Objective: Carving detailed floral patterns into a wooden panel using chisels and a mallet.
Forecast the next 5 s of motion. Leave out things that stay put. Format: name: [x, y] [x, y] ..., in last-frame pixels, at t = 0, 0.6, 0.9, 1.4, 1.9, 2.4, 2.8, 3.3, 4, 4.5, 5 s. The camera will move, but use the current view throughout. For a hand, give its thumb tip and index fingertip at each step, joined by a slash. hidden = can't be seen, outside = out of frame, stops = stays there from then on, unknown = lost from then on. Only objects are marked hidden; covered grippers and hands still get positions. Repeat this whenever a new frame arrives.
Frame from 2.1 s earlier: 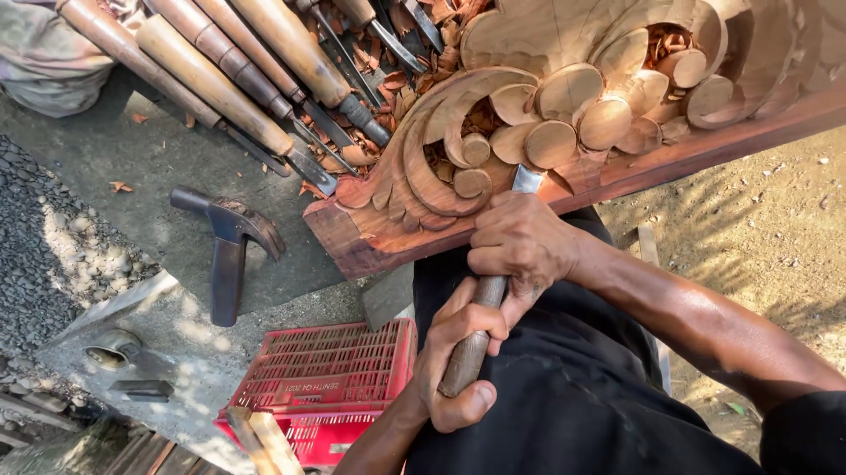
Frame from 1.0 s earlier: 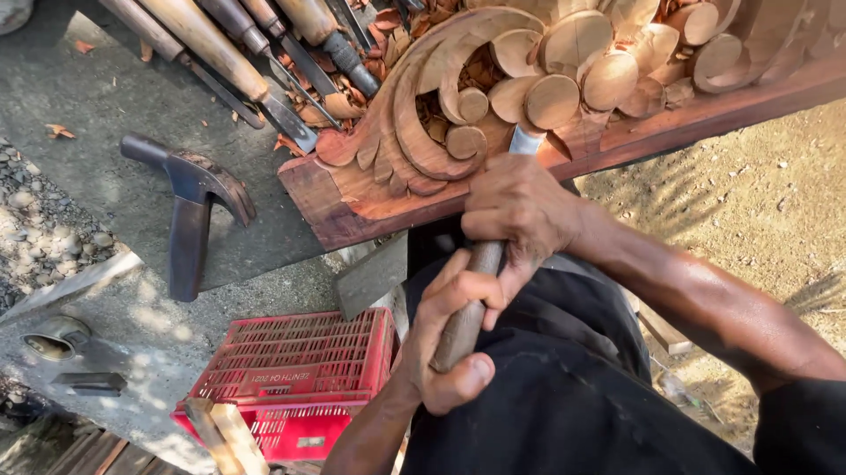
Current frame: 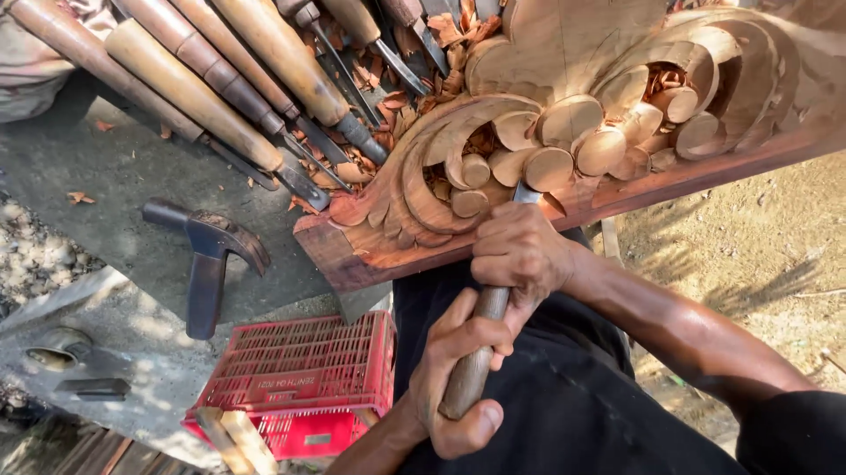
wide gouge with brown wooden handle: [492, 306] [614, 319] [676, 297] [711, 262] [658, 263] [654, 239] outside outside stops
left hand: [494, 410]/[502, 349] [529, 365]/[538, 304] [534, 244]/[510, 211] [549, 258]/[532, 238] [526, 274]/[512, 254] [492, 302]/[484, 286] [480, 287]/[473, 275] [519, 271]/[500, 257] [530, 222]/[502, 209] [505, 247]/[475, 224] [355, 290]/[312, 269]
right hand: [492, 353]/[512, 272] [572, 374]/[606, 312] [635, 334]/[665, 290] [673, 317]/[705, 275] [612, 341]/[659, 309] [619, 322]/[640, 289] outside outside [574, 289]/[543, 251] [582, 253]/[549, 218] [428, 302]/[395, 274]

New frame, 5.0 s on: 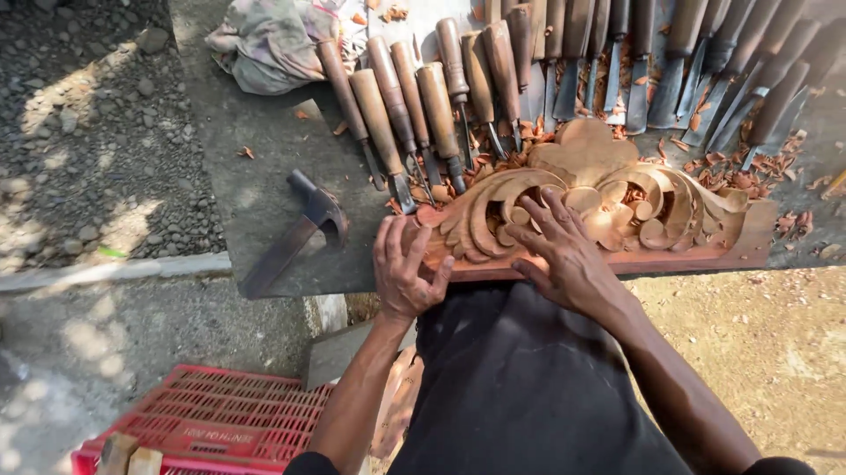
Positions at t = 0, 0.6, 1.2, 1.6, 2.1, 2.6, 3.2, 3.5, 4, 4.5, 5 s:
narrow chisel with dark reddish handle: [524, 69] [536, 67] [474, 258] [521, 321] [551, 305] [547, 303] [543, 285] [546, 290] [536, 266] [552, 221] [546, 212]
left hand: [448, 253]/[424, 224] [419, 250]/[417, 233] [376, 242]/[389, 210] [512, 340]/[513, 329] [558, 321]/[545, 308] [555, 317]/[549, 310] [544, 295]/[541, 294] [549, 297]/[548, 291] [546, 258]/[548, 253] [563, 209]/[560, 210] [567, 202]/[562, 204]
right hand: [519, 259]/[512, 220] [545, 83]/[550, 60] [485, 269]/[472, 253] [524, 357]/[504, 315] [561, 347]/[523, 311] [555, 342]/[543, 310] [538, 324]/[534, 294] [542, 325]/[539, 297] [519, 296]/[527, 272] [528, 226]/[550, 191] [528, 217]/[544, 191]

